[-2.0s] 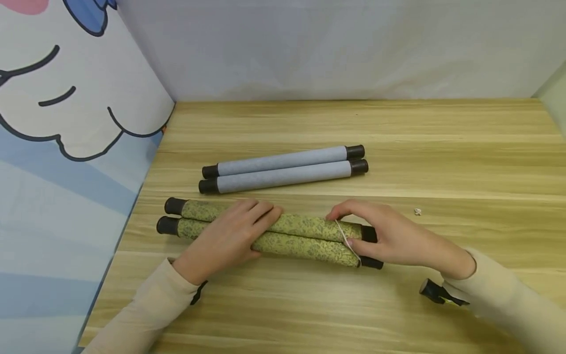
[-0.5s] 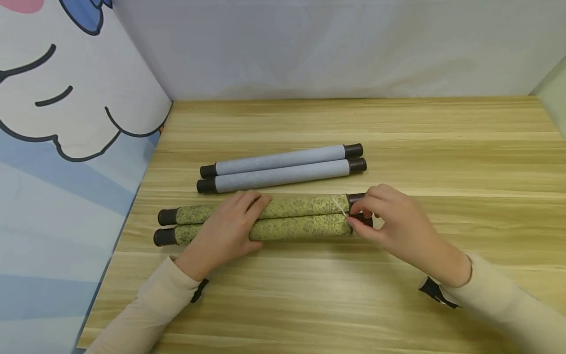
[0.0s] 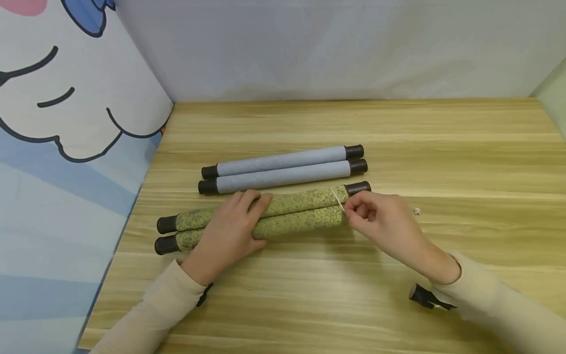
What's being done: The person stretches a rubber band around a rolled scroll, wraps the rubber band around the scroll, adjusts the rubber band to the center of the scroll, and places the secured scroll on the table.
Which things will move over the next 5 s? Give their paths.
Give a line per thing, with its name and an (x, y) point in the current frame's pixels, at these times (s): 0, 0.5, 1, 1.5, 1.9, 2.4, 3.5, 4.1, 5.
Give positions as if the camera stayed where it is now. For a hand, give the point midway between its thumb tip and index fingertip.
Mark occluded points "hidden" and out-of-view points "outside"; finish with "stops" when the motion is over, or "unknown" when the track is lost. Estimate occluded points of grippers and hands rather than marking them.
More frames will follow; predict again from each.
green patterned scroll: (265, 217) (256, 203) (249, 199) (260, 216) (263, 218) (272, 226) (278, 229) (280, 225) (292, 224)
white rubber band: (340, 203) (333, 194) (315, 175) (331, 206) (337, 212) (345, 234) (340, 232) (330, 225) (327, 227)
left hand: (267, 217) (259, 205) (252, 204) (262, 214) (265, 217) (274, 225) (278, 226) (279, 223) (288, 216)
right hand: (339, 214) (339, 228) (335, 232) (333, 217) (330, 218) (323, 227) (322, 228) (323, 222) (315, 222)

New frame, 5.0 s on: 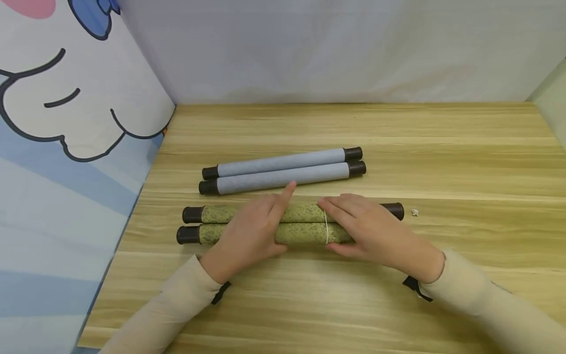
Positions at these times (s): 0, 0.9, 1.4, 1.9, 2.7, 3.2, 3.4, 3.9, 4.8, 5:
green patterned scroll: (292, 223) (308, 228) (295, 218) (291, 220) stops
white rubber band: (326, 225) (314, 234) (295, 218) (295, 221) stops
left hand: (288, 215) (313, 219) (294, 211) (293, 222) (293, 222) (288, 218) (287, 220) (280, 220) stops
right hand: (315, 221) (297, 230) (330, 216) (328, 217) (328, 218) (332, 214) (336, 216) (338, 211) (352, 207) (359, 202)

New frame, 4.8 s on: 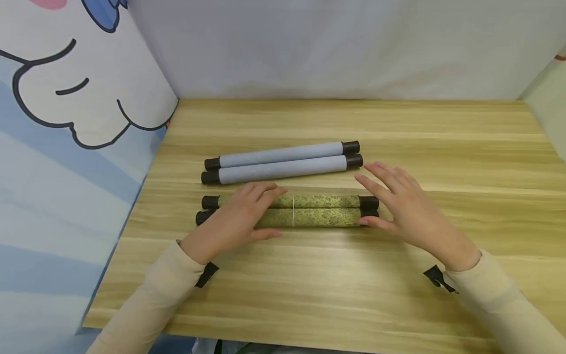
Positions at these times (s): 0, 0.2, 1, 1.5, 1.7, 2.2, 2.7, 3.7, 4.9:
white rubber band: (409, 203) (409, 203) (409, 203) (409, 203) (408, 203) (382, 190) (321, 204) (308, 208) (308, 213)
right hand: (349, 196) (356, 192) (389, 172) (399, 198) (397, 201) (372, 191) (322, 204) (306, 211) (306, 214)

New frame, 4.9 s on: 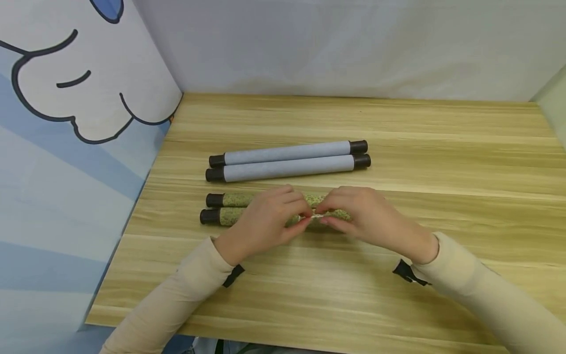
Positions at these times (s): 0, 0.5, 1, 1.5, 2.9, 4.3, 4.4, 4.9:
white rubber band: (317, 216) (318, 214) (321, 214) (329, 210) (327, 230) (336, 220) (333, 236) (332, 253)
left hand: (305, 217) (306, 219) (310, 216) (307, 218) (305, 211) (332, 275) (338, 282) (306, 235)
right hand: (313, 215) (319, 212) (322, 213) (337, 205) (332, 233) (325, 216) (322, 215) (333, 242)

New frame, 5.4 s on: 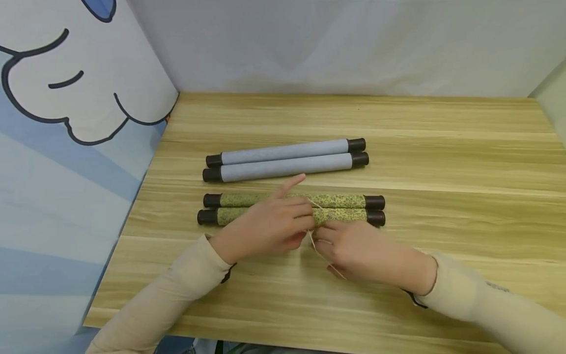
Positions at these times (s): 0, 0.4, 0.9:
white rubber band: (315, 241) (324, 232) (346, 224)
left hand: (301, 227) (308, 217) (279, 164)
right hand: (318, 249) (324, 241) (336, 230)

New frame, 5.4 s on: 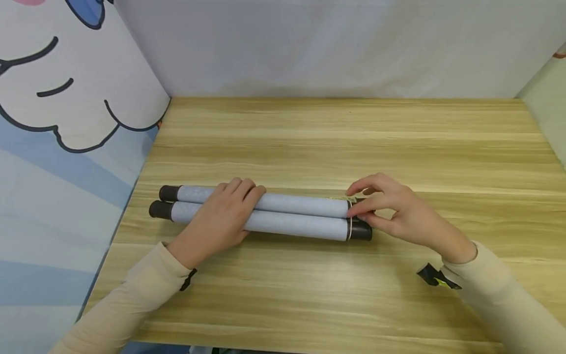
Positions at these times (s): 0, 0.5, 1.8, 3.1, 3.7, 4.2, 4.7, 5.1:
light blue scroll: (262, 212) (264, 217) (267, 218) (250, 193) (260, 210) stops
white rubber band: (350, 218) (354, 228) (359, 209) (350, 196) (358, 213) (356, 221) stops
left hand: (256, 207) (258, 208) (257, 206) (235, 192) (250, 199) stops
right hand: (347, 213) (348, 204) (344, 194) (340, 186) (358, 183) (377, 175) (373, 182) (357, 202)

